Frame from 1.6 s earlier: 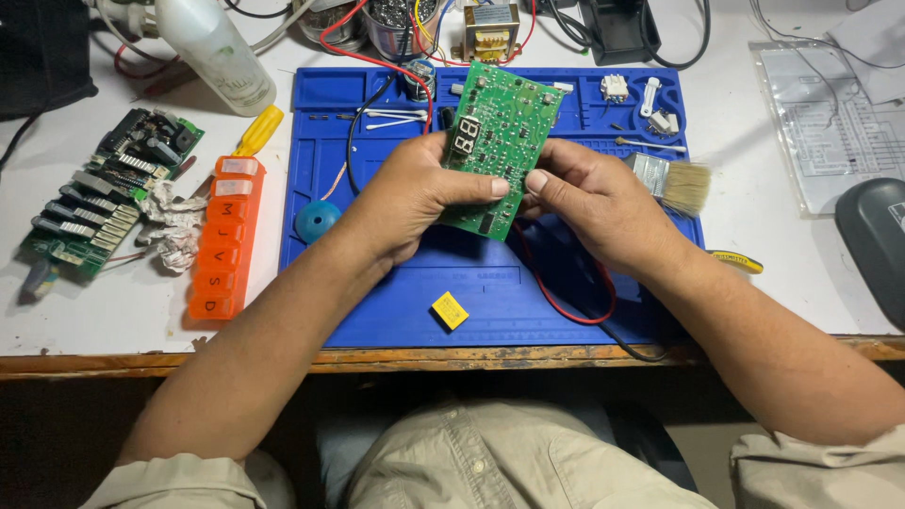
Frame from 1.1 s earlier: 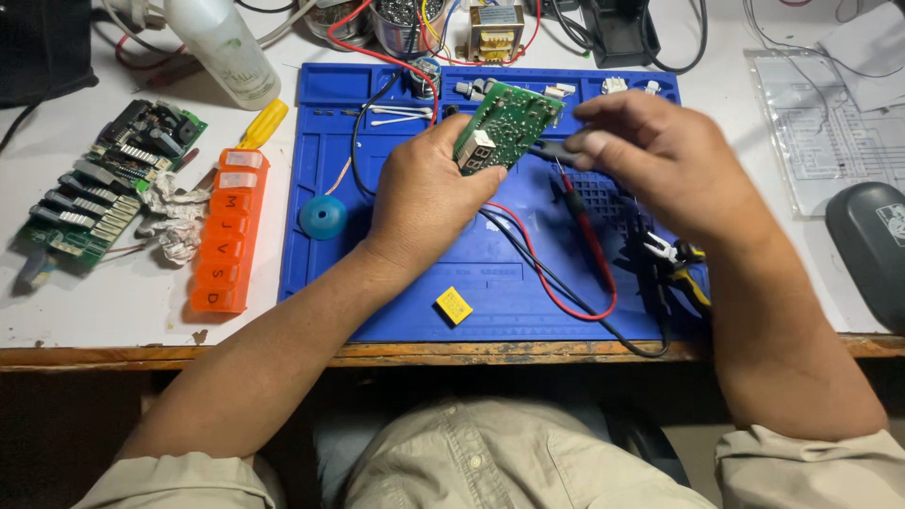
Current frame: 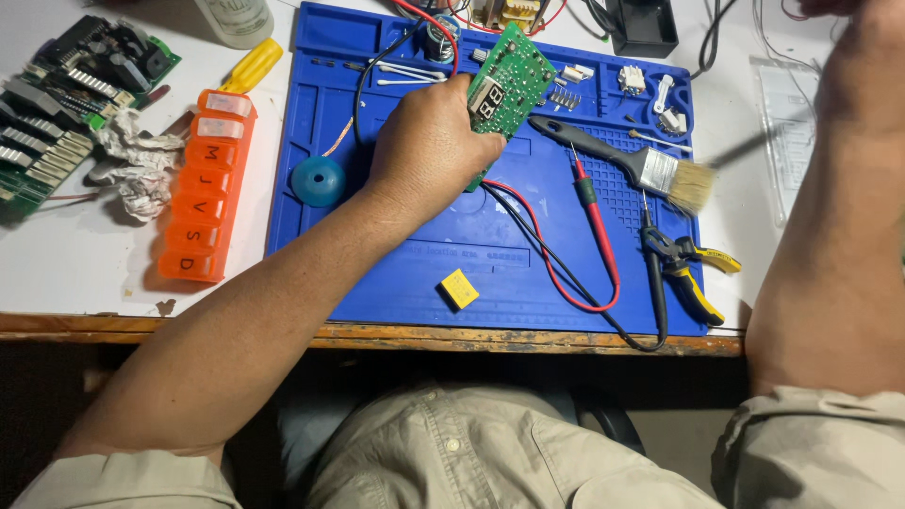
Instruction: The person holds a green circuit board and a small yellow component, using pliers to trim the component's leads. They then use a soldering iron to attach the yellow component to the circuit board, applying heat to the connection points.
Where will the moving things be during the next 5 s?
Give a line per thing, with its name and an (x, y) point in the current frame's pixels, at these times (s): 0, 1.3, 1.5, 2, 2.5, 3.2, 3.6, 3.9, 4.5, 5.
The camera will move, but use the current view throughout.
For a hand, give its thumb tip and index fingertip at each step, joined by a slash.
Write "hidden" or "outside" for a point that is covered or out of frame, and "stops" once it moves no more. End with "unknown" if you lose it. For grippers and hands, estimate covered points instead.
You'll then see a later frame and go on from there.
left hand: (494, 145)/(479, 132) (495, 150)/(478, 133) (498, 152)/(482, 133) (496, 154)/(479, 132) (496, 155)/(480, 132) (498, 156)/(487, 131) (500, 154)/(492, 129) (497, 156)/(485, 138) (498, 152)/(490, 108) (498, 152)/(488, 107)

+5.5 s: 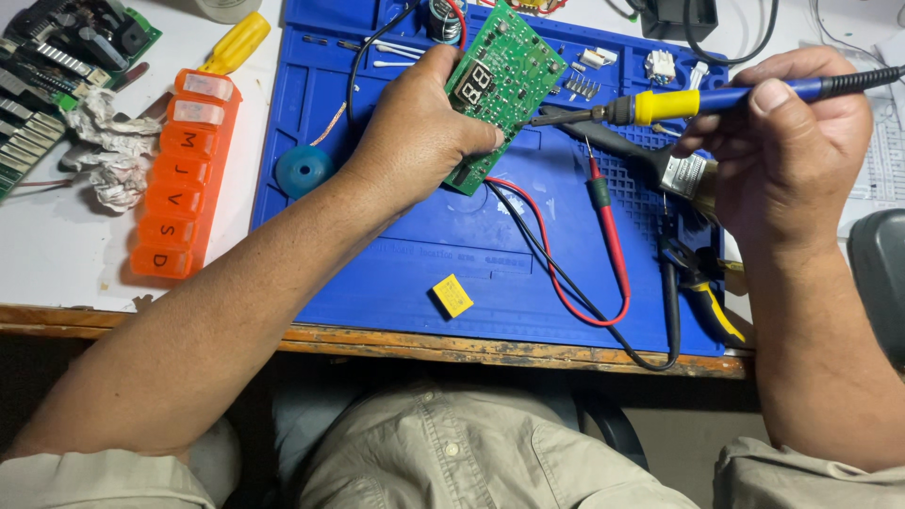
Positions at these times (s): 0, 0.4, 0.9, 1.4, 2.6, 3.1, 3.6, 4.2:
green circuit board with two-digit display: (503, 93) (502, 94) (502, 93) (504, 98) (494, 99) (504, 120) (499, 116) (493, 113)
blue and yellow soldering iron: (703, 100) (694, 107) (694, 112) (693, 119) (699, 120) (737, 114) (742, 111) (691, 128)
left hand: (499, 148)/(491, 94) (499, 149)/(488, 97) (500, 148)/(491, 97) (500, 152)/(484, 106) (504, 147)/(497, 117) (506, 166)/(486, 141) (499, 156)/(475, 102) (500, 155)/(488, 91)
right hand: (759, 93)/(749, 91) (747, 102)/(747, 94) (736, 115)/(730, 103) (710, 123)/(705, 114) (724, 122)/(714, 109) (771, 116)/(760, 100) (776, 112)/(765, 96) (717, 125)/(709, 114)

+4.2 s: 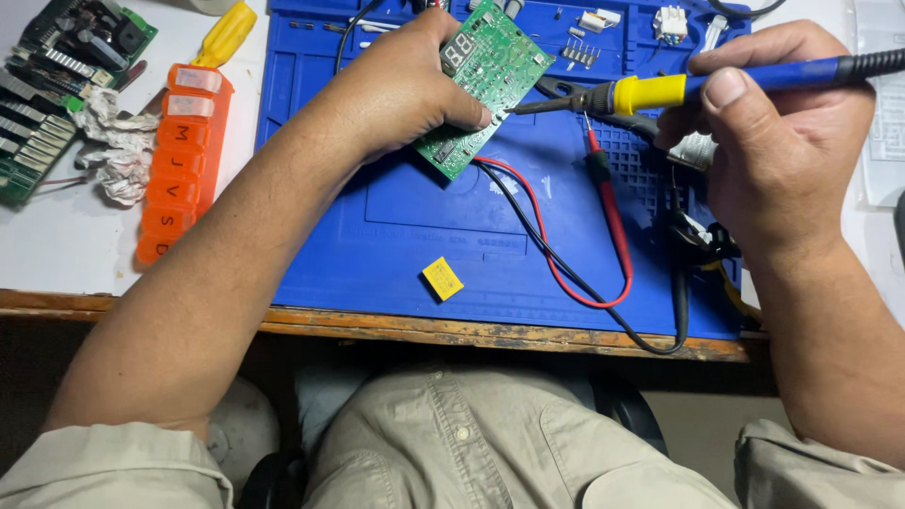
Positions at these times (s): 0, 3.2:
green circuit board with two-digit display: (482, 88) (387, 220)
blue and yellow soldering iron: (690, 89) (686, 116)
left hand: (489, 132)/(477, 65) (368, 252)/(354, 203)
right hand: (716, 84)/(713, 72) (698, 168)/(665, 165)

